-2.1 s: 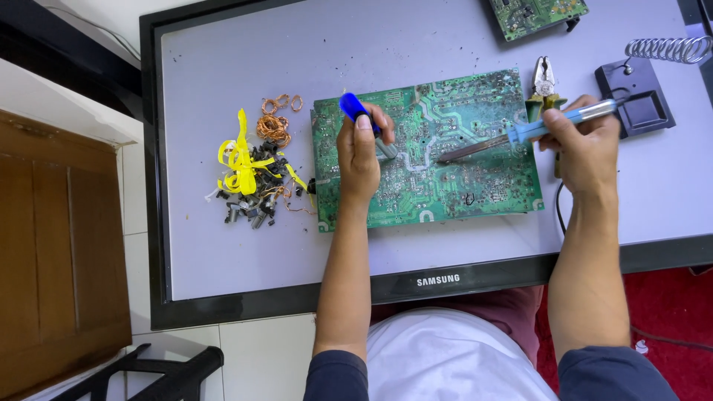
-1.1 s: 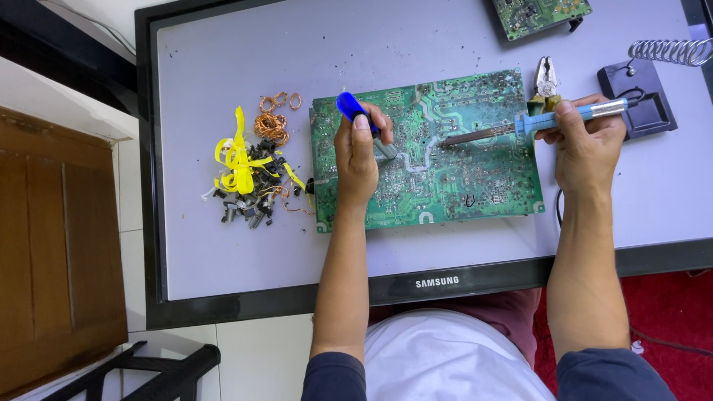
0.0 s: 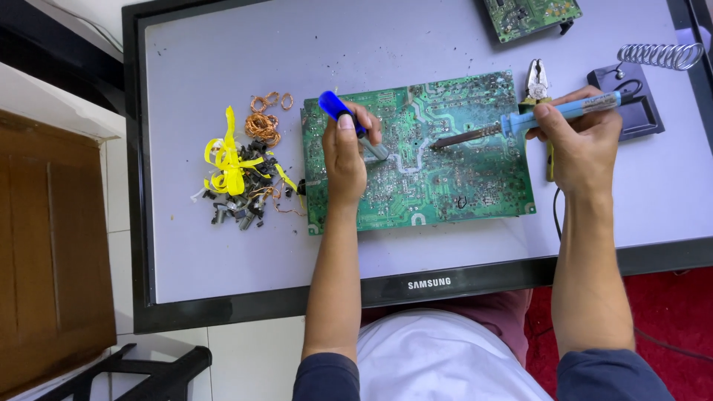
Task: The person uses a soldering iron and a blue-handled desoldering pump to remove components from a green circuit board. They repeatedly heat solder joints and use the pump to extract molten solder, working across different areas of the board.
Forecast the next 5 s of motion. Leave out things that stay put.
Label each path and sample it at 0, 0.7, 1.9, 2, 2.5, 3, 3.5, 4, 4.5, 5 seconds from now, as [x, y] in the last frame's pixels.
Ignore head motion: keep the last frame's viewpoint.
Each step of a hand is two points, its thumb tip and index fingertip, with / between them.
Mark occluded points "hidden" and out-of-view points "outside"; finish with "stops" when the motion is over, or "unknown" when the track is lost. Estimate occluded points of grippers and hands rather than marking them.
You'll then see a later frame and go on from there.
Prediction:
light blue soldering iron: [522, 121] [510, 111] [522, 136] [528, 135] [529, 136] [527, 149] [527, 141] [537, 142] [518, 147] [517, 148]
blue and grey desoldering pump: [351, 124] [349, 121] [391, 109] [392, 108] [422, 115] [353, 130] [358, 141] [368, 126] [366, 122] [361, 124]
left hand: [348, 119]/[369, 126] [345, 117]/[366, 124] [414, 105]/[409, 97] [416, 105]/[411, 97] [447, 121]/[441, 112] [331, 130]/[368, 135] [343, 133]/[375, 157] [374, 123]/[391, 130] [373, 122]/[389, 127] [365, 120]/[383, 126]
right hand: [539, 103]/[551, 110] [518, 91]/[530, 96] [537, 139]/[544, 127] [546, 126]/[552, 121] [547, 127]/[555, 126] [548, 127]/[552, 133] [554, 125]/[556, 131] [568, 118]/[569, 130] [545, 127]/[543, 134] [545, 127]/[543, 136]

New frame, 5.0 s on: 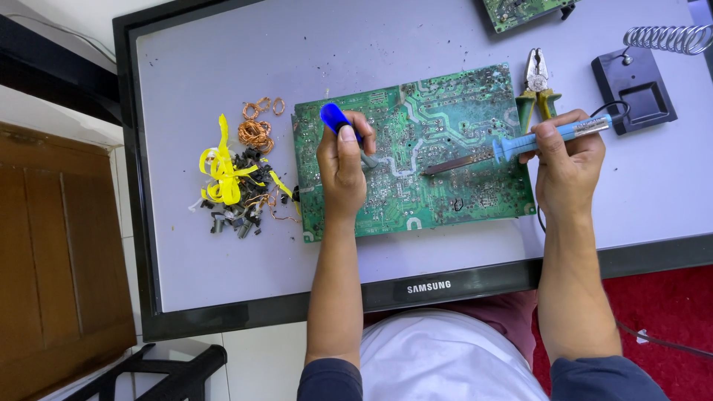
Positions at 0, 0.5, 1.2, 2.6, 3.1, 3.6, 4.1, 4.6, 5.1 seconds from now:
light blue soldering iron: [515, 146] [517, 147] [496, 156] [506, 137] [506, 150] [490, 151] [473, 153] stops
blue and grey desoldering pump: [345, 133] [347, 132] [344, 130] [339, 136] [327, 142] [315, 159] [312, 160] stops
left hand: [349, 128]/[369, 133] [351, 129]/[370, 134] [346, 126]/[368, 132] [335, 130]/[357, 132] [325, 136]/[347, 139] [311, 154]/[331, 158] [305, 156]/[328, 160] stops
right hand: [543, 123]/[542, 132] [546, 123]/[547, 132] [491, 156]/[501, 145] [527, 134]/[528, 118] [532, 144]/[530, 135] [515, 140]/[515, 137] [495, 139]/[498, 135] [500, 135]/[502, 135] [495, 142]/[502, 137]

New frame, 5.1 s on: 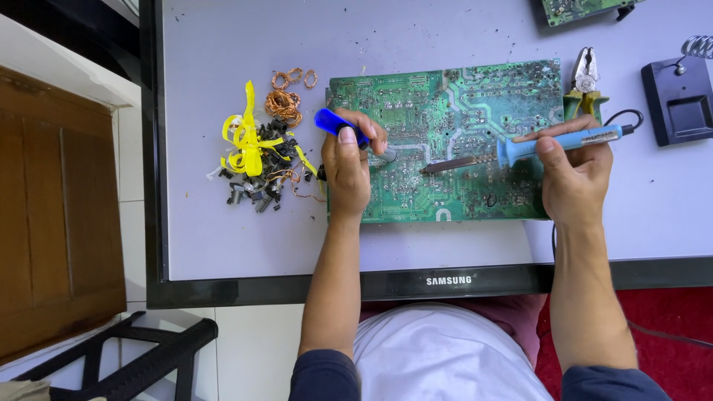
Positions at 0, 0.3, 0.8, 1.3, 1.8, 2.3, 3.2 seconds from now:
light blue soldering iron: [520, 149] [511, 152] [491, 156] [461, 167] [473, 134] [523, 159] [521, 144]
blue and grey desoldering pump: [352, 134] [350, 132] [351, 131] [348, 137] [365, 142] [382, 142] [384, 111]
left hand: [349, 130]/[370, 137] [346, 127]/[368, 135] [347, 124]/[368, 133] [338, 128]/[362, 136] [388, 143]/[375, 132] [404, 143]/[400, 134] [404, 106]/[404, 98]
right hand: [542, 139]/[549, 135] [525, 150]/[539, 139] [492, 164]/[499, 146] [448, 182]/[460, 166] [458, 121]/[476, 125] [540, 159]/[547, 148] [548, 130]/[551, 134]

